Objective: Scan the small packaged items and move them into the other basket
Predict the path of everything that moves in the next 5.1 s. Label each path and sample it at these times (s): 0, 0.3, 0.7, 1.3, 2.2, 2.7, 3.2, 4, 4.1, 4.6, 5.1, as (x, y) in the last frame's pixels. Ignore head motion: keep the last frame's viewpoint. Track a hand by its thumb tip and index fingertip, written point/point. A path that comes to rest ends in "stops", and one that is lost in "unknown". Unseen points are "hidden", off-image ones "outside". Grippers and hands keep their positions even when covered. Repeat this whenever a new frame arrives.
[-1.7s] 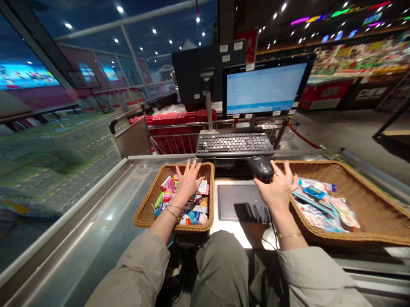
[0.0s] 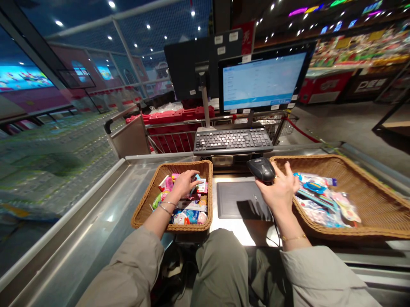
black handheld barcode scanner: (261, 170) (262, 170) (262, 170) (263, 171) (263, 171) (259, 171) (256, 173) (248, 177) stops
light blue striped toothbrush pack: (196, 178) (188, 182) (193, 194) (193, 194) (196, 180) (201, 164) (221, 161) (233, 161) stops
left hand: (201, 181)/(198, 174) (190, 174)/(184, 176) (186, 185)/(182, 178) (179, 195)/(190, 189) (185, 185)/(188, 177) (191, 172)/(191, 165) (210, 170)/(210, 163) (222, 169)/(222, 160) unknown
right hand: (257, 177)/(264, 167) (257, 177)/(265, 167) (257, 177)/(266, 166) (258, 177)/(267, 166) (259, 178)/(265, 169) (256, 180)/(261, 177) (256, 182)/(259, 179) (251, 186)/(253, 185) stops

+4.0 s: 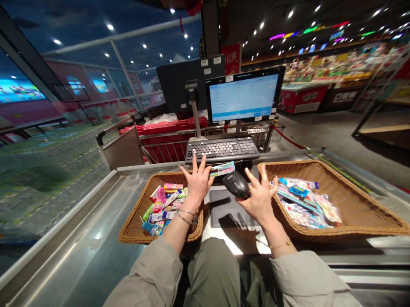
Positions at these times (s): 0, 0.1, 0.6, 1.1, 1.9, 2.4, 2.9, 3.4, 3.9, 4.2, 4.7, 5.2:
black handheld barcode scanner: (236, 184) (236, 184) (237, 185) (237, 184) (277, 179) (357, 184) (346, 184) (321, 178) (271, 171) (244, 174) (236, 179) (235, 182)
light blue striped toothbrush pack: (222, 169) (222, 169) (223, 169) (223, 168) (250, 166) (282, 176) (286, 179) (287, 184) stops
right hand: (239, 193)/(241, 192) (239, 193)/(241, 192) (239, 193)/(241, 192) (239, 193)/(241, 192) (272, 187)/(284, 176) (337, 187)/(370, 184) (331, 188)/(359, 184) (310, 183)/(334, 175) (265, 178)/(276, 168) (241, 183)/(246, 174) (233, 189)/(237, 182) (232, 190)/(236, 186)

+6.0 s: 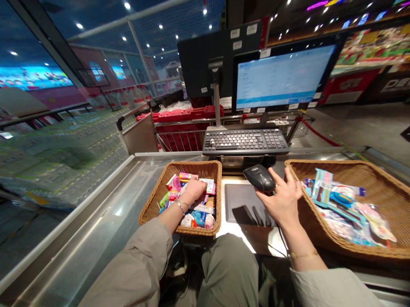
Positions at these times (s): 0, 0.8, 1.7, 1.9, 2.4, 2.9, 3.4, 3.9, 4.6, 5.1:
black handheld barcode scanner: (259, 179) (258, 179) (259, 179) (258, 181) (255, 182) (255, 184) (255, 184) (274, 182) (357, 185) outside
small green packaged item: hidden (195, 174) (234, 164) (238, 163) (238, 165) (239, 165) (239, 165) (248, 165) (307, 174) (336, 187)
left hand: (207, 189)/(206, 181) (189, 177)/(191, 173) (224, 167)/(230, 162) (228, 167)/(234, 163) (230, 169)/(234, 165) (229, 169)/(234, 164) (228, 169)/(234, 163) (237, 169)/(242, 163) (294, 176)/(302, 169) (325, 188)/(335, 181)
right hand: (257, 187)/(261, 184) (256, 188)/(260, 182) (258, 189)/(260, 186) (258, 190)/(261, 190) (255, 192)/(258, 190) (254, 193)/(256, 189) (256, 193)/(257, 188) (273, 193)/(275, 187) (344, 191)/(380, 179) (400, 205)/outside

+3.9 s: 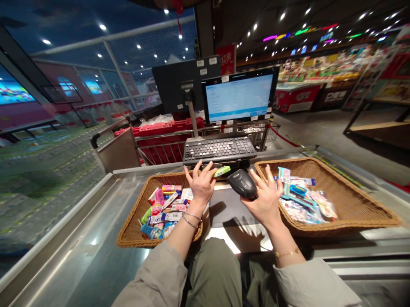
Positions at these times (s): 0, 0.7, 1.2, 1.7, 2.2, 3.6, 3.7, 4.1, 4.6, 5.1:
black handheld barcode scanner: (243, 183) (299, 178) (342, 184) (340, 185) (294, 172) (247, 178) stops
small green packaged item: (222, 171) (267, 173) (289, 181) (312, 197) (339, 216) stops
left hand: (214, 176)/(217, 170) (258, 176)/(262, 170) (282, 183)/(288, 177) (297, 194)/(297, 177) (257, 187)/(254, 171) (183, 201)/(187, 200) (182, 200)/(186, 201) (183, 198)/(185, 200) (183, 195)/(184, 199) (175, 183)/(173, 187)
right hand: (243, 193)/(245, 188) (291, 184)/(311, 171) (326, 188)/(347, 183) (325, 188)/(345, 183) (285, 178)/(301, 170) (244, 184)/(251, 173) stops

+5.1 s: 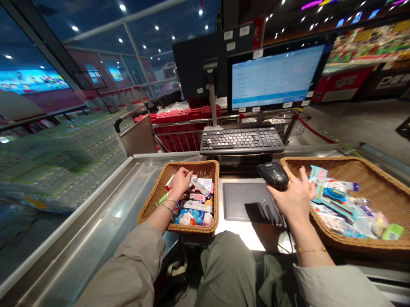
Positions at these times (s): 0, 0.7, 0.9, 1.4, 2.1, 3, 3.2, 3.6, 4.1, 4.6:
white and navy toothbrush pack: (199, 186) (197, 189) (196, 190) (195, 193) (202, 192) (201, 176) (203, 167) (231, 163) (246, 161) (249, 161)
left hand: (191, 172)/(188, 175) (205, 197)/(204, 197) (205, 196)/(205, 198) (175, 195)/(183, 198) (198, 198)/(192, 194) (193, 179)/(194, 174) (196, 172)/(196, 167) (220, 168)/(221, 163) (235, 167)/(236, 161) (239, 167)/(239, 161)
right hand: (269, 181)/(279, 170) (269, 182)/(278, 172) (269, 182)/(277, 172) (268, 182)/(277, 171) (269, 183)/(277, 172) (269, 182)/(276, 173) (270, 183)/(278, 173) (268, 185)/(273, 179) (267, 186)/(271, 184) (266, 187)/(269, 184)

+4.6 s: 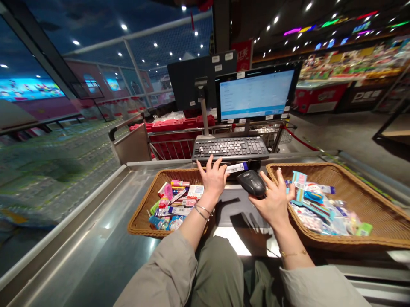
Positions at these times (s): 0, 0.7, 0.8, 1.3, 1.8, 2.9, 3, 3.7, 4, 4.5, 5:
black handheld barcode scanner: (252, 183) (251, 183) (251, 183) (262, 180) (328, 181) (308, 179) (297, 177) (246, 178) (246, 178) (248, 179) (249, 179)
white and navy toothbrush pack: (236, 168) (238, 167) (238, 167) (244, 164) (283, 172) hidden hidden hidden hidden hidden hidden
left hand: (227, 173)/(228, 167) (228, 172)/(230, 166) (229, 172)/(230, 166) (235, 170)/(236, 164) (268, 172)/(271, 168) (253, 184)/(256, 172) (243, 183)/(246, 171) (183, 181)/(185, 174) (177, 184)/(177, 182) (178, 186)/(175, 184) (182, 190)/(180, 187)
right hand: (251, 192)/(254, 189) (252, 192)/(253, 187) (252, 192)/(253, 188) (261, 189)/(264, 181) (316, 188)/(333, 180) (297, 186)/(311, 179) (288, 185)/(301, 178) (243, 185)/(247, 179) (242, 185)/(248, 178) (244, 186)/(250, 178) (246, 187)/(251, 181)

